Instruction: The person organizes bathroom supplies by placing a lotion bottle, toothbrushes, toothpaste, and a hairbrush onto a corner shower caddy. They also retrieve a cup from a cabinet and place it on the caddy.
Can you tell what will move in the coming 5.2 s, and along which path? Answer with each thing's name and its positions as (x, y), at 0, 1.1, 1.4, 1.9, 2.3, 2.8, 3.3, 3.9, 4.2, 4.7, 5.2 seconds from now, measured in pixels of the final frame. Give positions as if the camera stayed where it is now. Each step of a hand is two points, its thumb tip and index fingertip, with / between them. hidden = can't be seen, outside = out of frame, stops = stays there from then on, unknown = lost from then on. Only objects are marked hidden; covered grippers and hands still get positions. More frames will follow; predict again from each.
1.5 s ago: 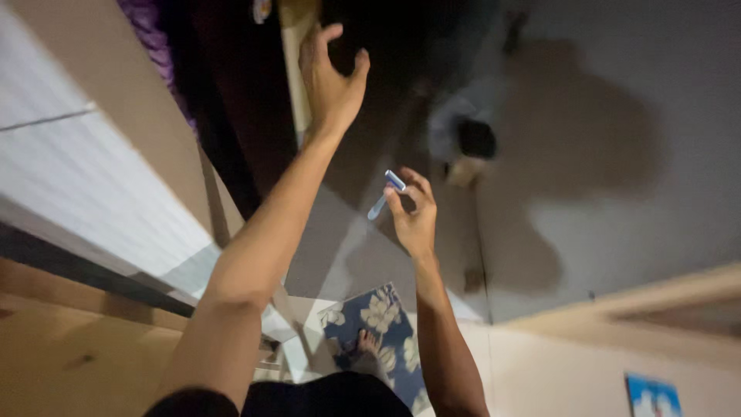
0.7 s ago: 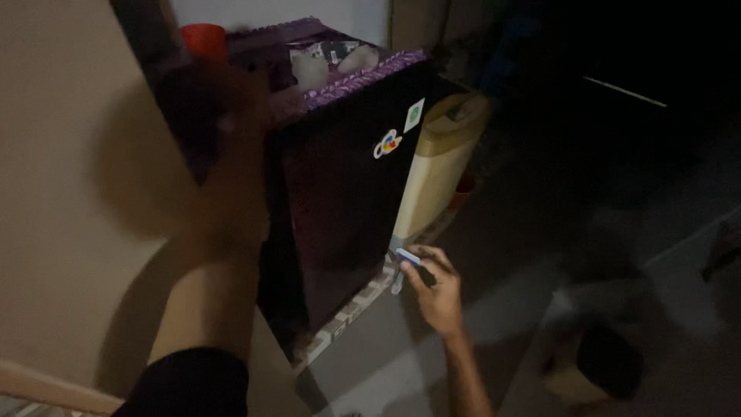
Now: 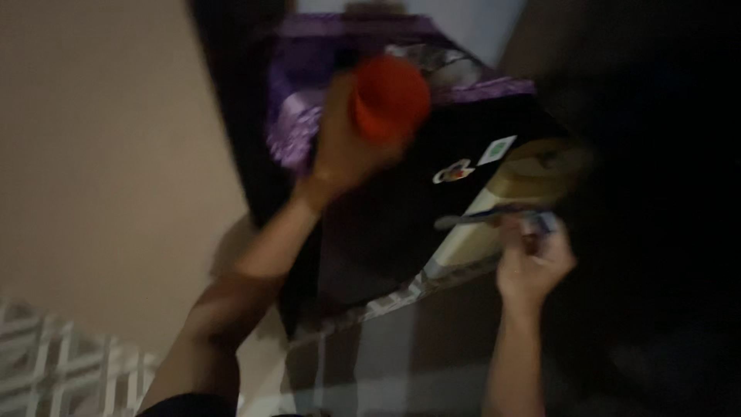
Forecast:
blue disposable razor: (498, 217) outside hidden hidden hidden hidden hidden outside outside outside outside
orange plastic cup: (389, 100) outside outside hidden hidden hidden hidden outside outside outside outside
wooden bathroom door: outside outside outside outside outside outside outside (37, 179) (31, 166) outside outside
left hand: (388, 185)/(367, 122) outside unknown
right hand: (511, 213)/(511, 211) outside outside outside unknown

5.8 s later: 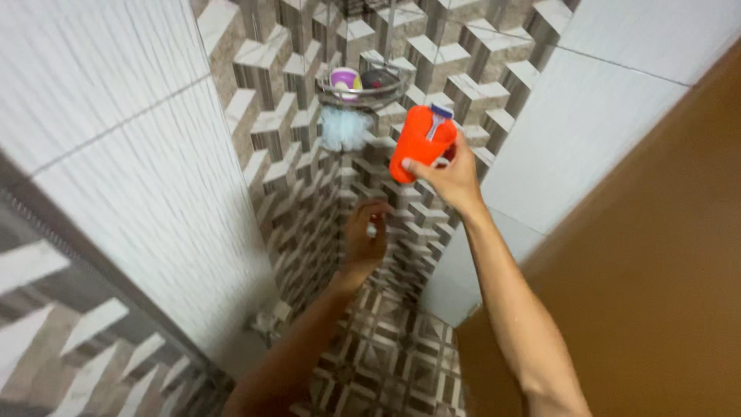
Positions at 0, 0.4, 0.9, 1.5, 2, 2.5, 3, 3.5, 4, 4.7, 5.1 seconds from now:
blue disposable razor: (437, 120) (401, 21) (360, 28) stops
orange plastic cup: (421, 144) (391, 38) (354, 43) stops
left hand: (382, 217)/(388, 212) (348, 156)/(349, 151) (355, 134)/(357, 128) (359, 140)/(357, 132) (268, 292)/(260, 297) outside outside outside outside unknown
right hand: (408, 164)/(431, 127) (380, 55)/(399, 26) (344, 56)/(357, 40) (373, 72)/(376, 69) (250, 297)/(247, 297) outside outside outside outside unknown

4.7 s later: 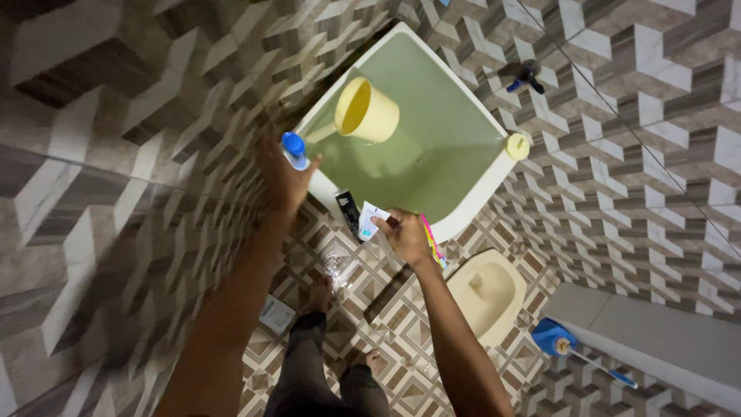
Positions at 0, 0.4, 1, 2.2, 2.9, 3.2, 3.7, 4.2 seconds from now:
small white tube: (372, 221) (411, 244) outside hidden hidden hidden hidden hidden
blue bottle: (294, 148) (314, 160) (546, 402) outside hidden hidden hidden hidden
left hand: (320, 157)/(273, 123) (332, 171)/(317, 147) outside/(578, 381) unknown
right hand: (372, 220)/(382, 222) (415, 247)/(417, 248) outside unknown

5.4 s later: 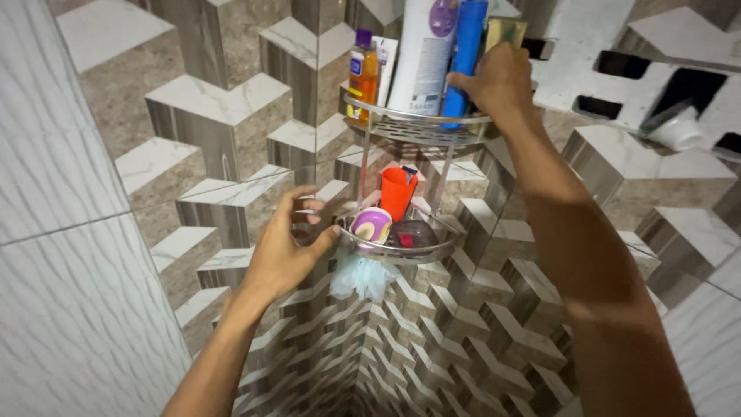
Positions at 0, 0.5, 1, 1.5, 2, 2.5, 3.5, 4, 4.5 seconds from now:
blue bottle: (464, 60) (461, 72) (459, 77) (447, 108) stops
left hand: (337, 232)/(312, 188) (347, 249)/(326, 206) (344, 259)/(326, 219) (254, 326)/(233, 292) unknown
right hand: (452, 78)/(481, 82) (449, 101)/(474, 97) (452, 80)/(463, 83) (254, 262)/(237, 263) unknown

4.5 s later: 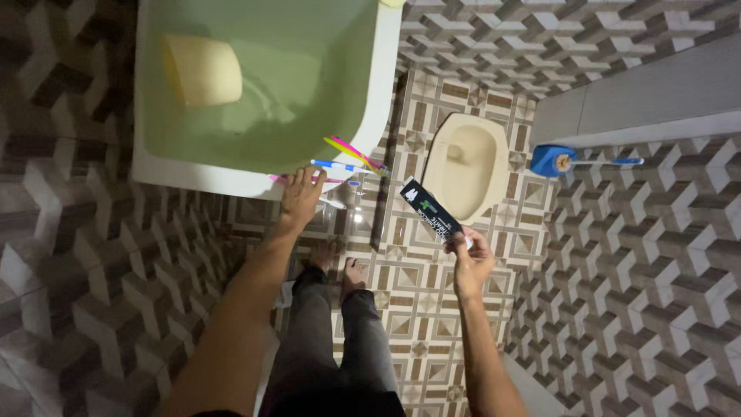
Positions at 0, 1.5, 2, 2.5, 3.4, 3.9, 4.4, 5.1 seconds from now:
black toothpaste tube: (433, 213) outside outside outside outside stops
white toothbrush with pink-green bristles: (328, 200) outside outside outside outside outside outside outside
left hand: (313, 196)/(321, 174) outside outside outside outside outside outside outside
right hand: (459, 233)/(459, 228) outside outside outside outside outside outside outside

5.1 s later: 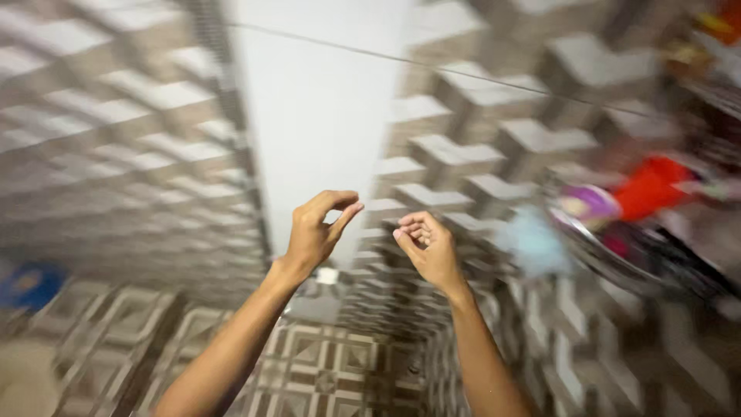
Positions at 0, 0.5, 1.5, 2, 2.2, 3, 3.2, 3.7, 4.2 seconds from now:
left hand: (360, 205)/(354, 195) outside outside outside outside outside outside outside outside
right hand: (397, 232)/(402, 224) outside outside outside outside outside outside outside outside

